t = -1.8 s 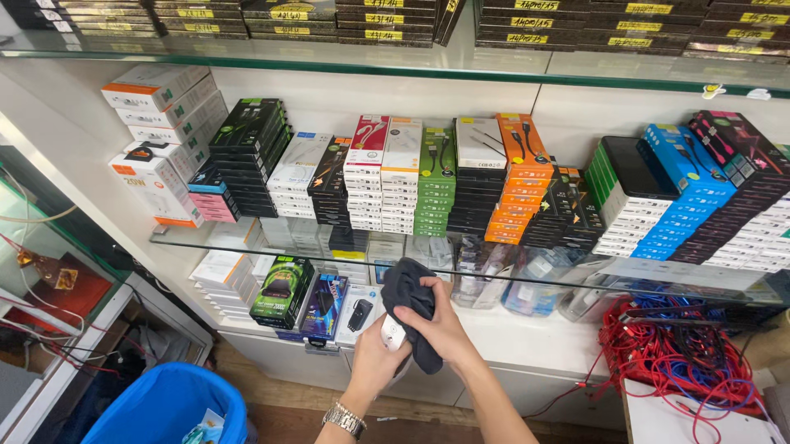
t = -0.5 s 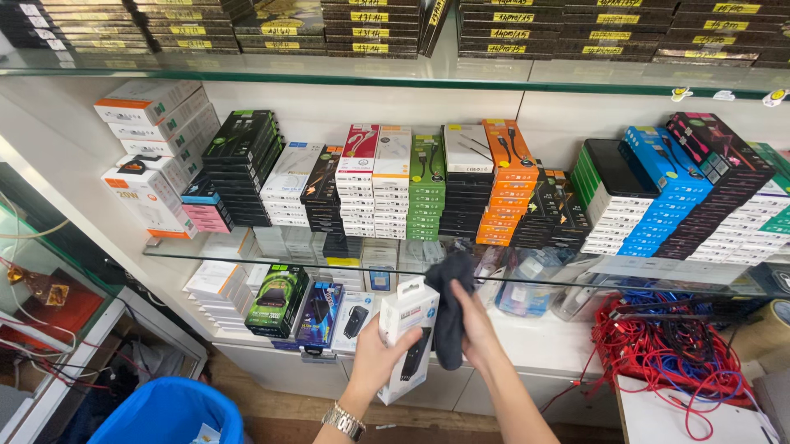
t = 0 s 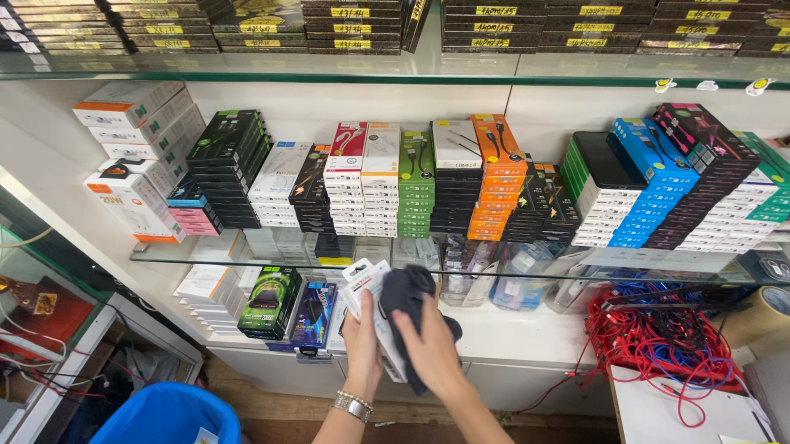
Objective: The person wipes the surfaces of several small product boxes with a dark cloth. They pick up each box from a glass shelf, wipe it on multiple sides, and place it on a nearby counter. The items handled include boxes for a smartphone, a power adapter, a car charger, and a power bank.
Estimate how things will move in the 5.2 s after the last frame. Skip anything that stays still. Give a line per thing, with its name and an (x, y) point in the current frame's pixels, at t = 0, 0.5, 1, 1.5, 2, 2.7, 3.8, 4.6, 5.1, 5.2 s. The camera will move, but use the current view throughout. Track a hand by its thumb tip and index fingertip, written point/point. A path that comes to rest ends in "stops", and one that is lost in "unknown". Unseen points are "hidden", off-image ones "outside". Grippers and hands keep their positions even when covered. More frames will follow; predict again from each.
dark grey cloth: (407, 308) (439, 311) (401, 334) (444, 286) (402, 308) (432, 341) (451, 319) (399, 290) (426, 252) (428, 248)
white power bank box: (374, 314) (409, 337) (372, 311) (394, 329) (370, 312) (398, 330) (400, 352) (366, 324) (356, 317) (357, 311)
left hand: (364, 293)/(378, 290) (383, 298)/(396, 298) (371, 295)/(362, 289) (370, 303)/(402, 305) (345, 303)/(375, 291) (370, 295)/(385, 298) (370, 296)/(397, 299) (385, 335)/(378, 295) (346, 286)/(352, 274) (344, 280)/(355, 271)
right hand: (401, 312)/(427, 292) (435, 290)/(412, 301) (397, 329)/(395, 310) (454, 270)/(446, 267) (400, 323)/(405, 301) (431, 325)/(418, 320) (450, 309)/(450, 295) (397, 278)/(403, 262) (390, 263)/(398, 237) (396, 254)/(404, 241)

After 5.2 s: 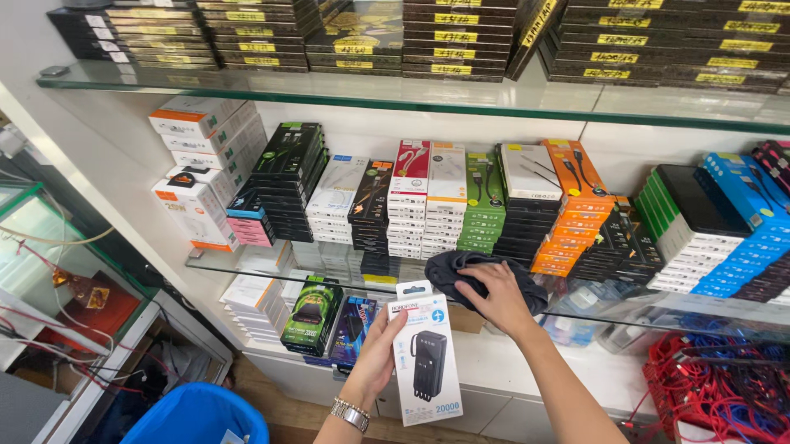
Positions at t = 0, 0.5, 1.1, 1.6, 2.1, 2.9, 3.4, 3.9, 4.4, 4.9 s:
white power bank box: (426, 354) (489, 376) outside outside outside outside outside outside hidden hidden
left hand: (403, 312)/(411, 302) (469, 317)/(481, 321) outside/(658, 443) outside outside outside outside (613, 429)/(617, 426) (456, 357)/(462, 352) (380, 360)/(370, 350)
right hand: (457, 288)/(464, 273) (500, 376)/(500, 349) outside outside outside outside outside (634, 441)/(634, 436) (472, 358)/(470, 355) (405, 357)/(406, 357)

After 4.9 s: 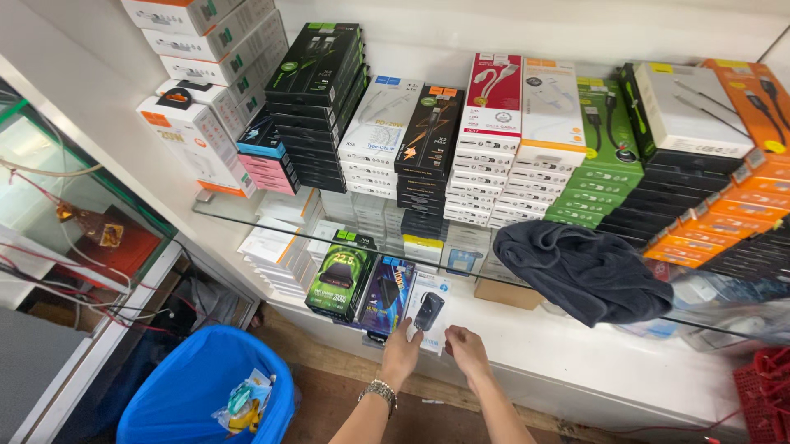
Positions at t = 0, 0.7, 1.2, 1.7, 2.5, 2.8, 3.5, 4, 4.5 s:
dark grey cloth: (580, 269) (580, 269) (580, 269) (551, 303) (593, 345) (571, 356) (530, 397) (568, 368) (578, 387)
white power bank box: (427, 311) (440, 314) (446, 331) (493, 351) (548, 433) (529, 427) (493, 354) (530, 373) (505, 325)
left hand: (421, 332)/(408, 317) (427, 321)/(413, 313) (435, 310)/(445, 316) (505, 395)/(488, 353) (576, 432)/(554, 392) (488, 353)/(523, 351) (446, 310)/(476, 301) (490, 320)/(525, 320) (471, 289)/(496, 284)
right hand: (449, 329)/(449, 328) (457, 329)/(463, 329) (489, 321)/(496, 320) (566, 325)/(581, 298) (628, 335)/(626, 312) (534, 383)/(559, 348) outside/(554, 415) (583, 354)/(590, 327) (596, 376)/(577, 361)

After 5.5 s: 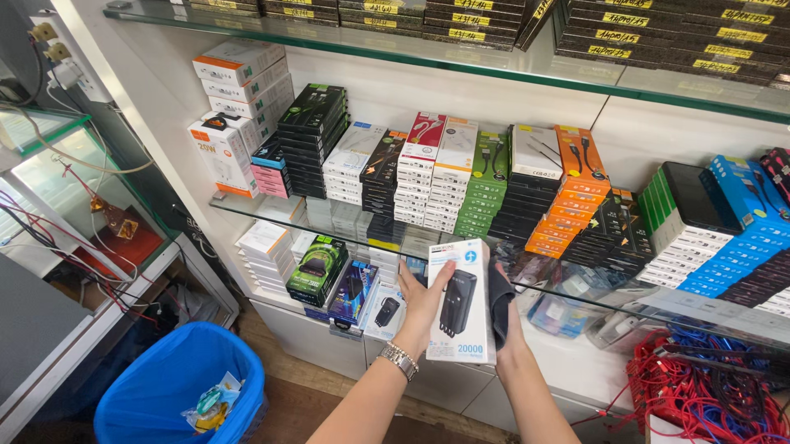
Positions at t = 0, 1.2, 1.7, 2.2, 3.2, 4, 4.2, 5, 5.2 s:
dark grey cloth: (500, 302) (460, 318) (508, 266) (502, 266) (490, 277) stops
white power bank box: (459, 302) (410, 300) (440, 311) (453, 321) outside outside outside hidden hidden
left hand: (453, 264)/(404, 261) (390, 271)/(393, 271) (424, 275)/(425, 281) (441, 283)/(439, 292) (586, 420)/(579, 410) outside outside (591, 416)/(598, 415) (532, 360)/(541, 359)
right hand: (499, 265)/(467, 266) (448, 294)/(471, 297) (490, 255)/(511, 245) (500, 257)/(507, 240) outside outside outside outside/(636, 436) (558, 386)/(564, 366)

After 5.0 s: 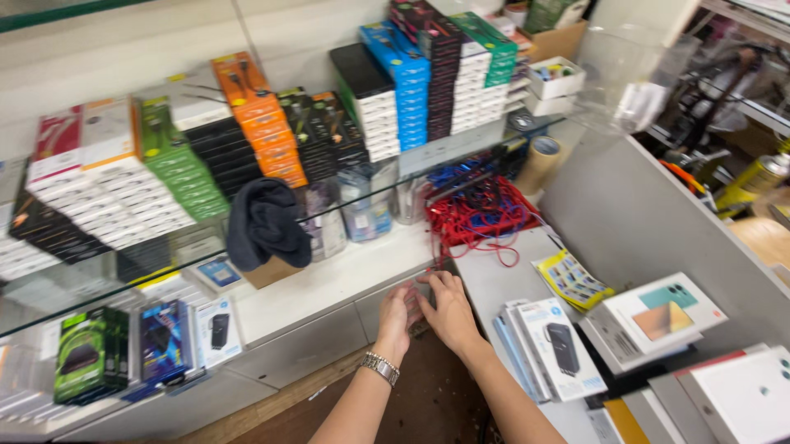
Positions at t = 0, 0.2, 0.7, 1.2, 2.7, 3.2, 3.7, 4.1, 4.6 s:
dark grey cloth: (267, 223) (267, 223) (276, 226) (241, 307) (196, 347) (207, 321) (237, 298) (242, 329) (203, 294)
white power bank box: (219, 331) (219, 331) (219, 331) (211, 329) (151, 353) (157, 357) (167, 356) (117, 343) (184, 333)
left hand: (404, 286)/(411, 281) (341, 279)/(350, 272) (210, 291)/(224, 283) (202, 338)/(211, 337) (128, 342)/(169, 330) (178, 364)/(152, 332) (163, 335)/(154, 314) (47, 343)/(84, 319) (142, 336)/(170, 319)
right hand: (421, 298)/(421, 281) (352, 288)/(350, 269) (248, 248)/(261, 214) (217, 319)/(231, 302) (156, 374)/(173, 329) (163, 331)/(178, 289) (200, 270)/(189, 283) (196, 317)/(201, 319) (158, 294)/(176, 271)

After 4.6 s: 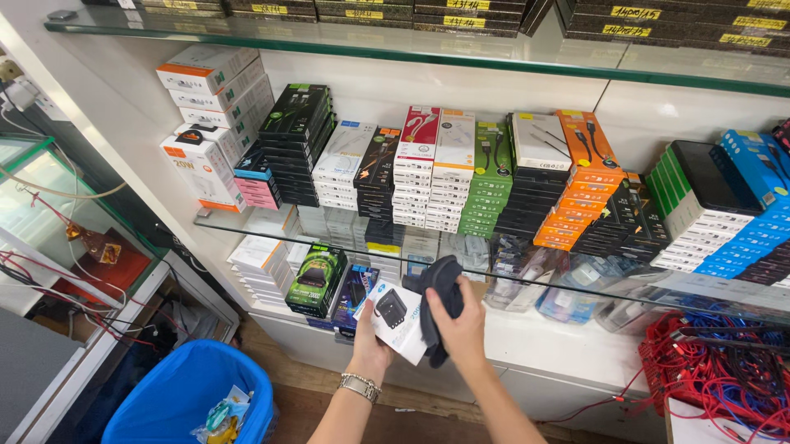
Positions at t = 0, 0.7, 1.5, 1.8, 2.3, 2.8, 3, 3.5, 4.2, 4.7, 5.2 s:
dark grey cloth: (439, 302) (445, 348) (417, 344) (424, 338) (404, 345) (435, 353) (428, 362) (431, 331) (408, 317) (423, 233) (422, 239)
white power bank box: (395, 317) (406, 340) (389, 340) (395, 353) (373, 302) (392, 327) (399, 347) (405, 356) (360, 299) (364, 299) (384, 307)
left hand: (368, 300)/(388, 297) (382, 295)/(397, 295) (377, 300)/(408, 298) (375, 301)/(410, 302) (333, 282)/(370, 271) (377, 288)/(376, 288) (399, 295)/(395, 290) (399, 291)/(431, 300) (313, 282)/(344, 262) (310, 267)/(355, 256) (337, 263)/(377, 263)
right hand: (430, 292)/(444, 278) (449, 300)/(428, 304) (418, 306)/(415, 299) (423, 292)/(429, 284) (401, 351)/(414, 320) (420, 350)/(430, 323) (421, 324)/(434, 305) (437, 285)/(438, 280) (397, 319)/(407, 297) (405, 262)/(404, 227) (424, 249)/(423, 262)

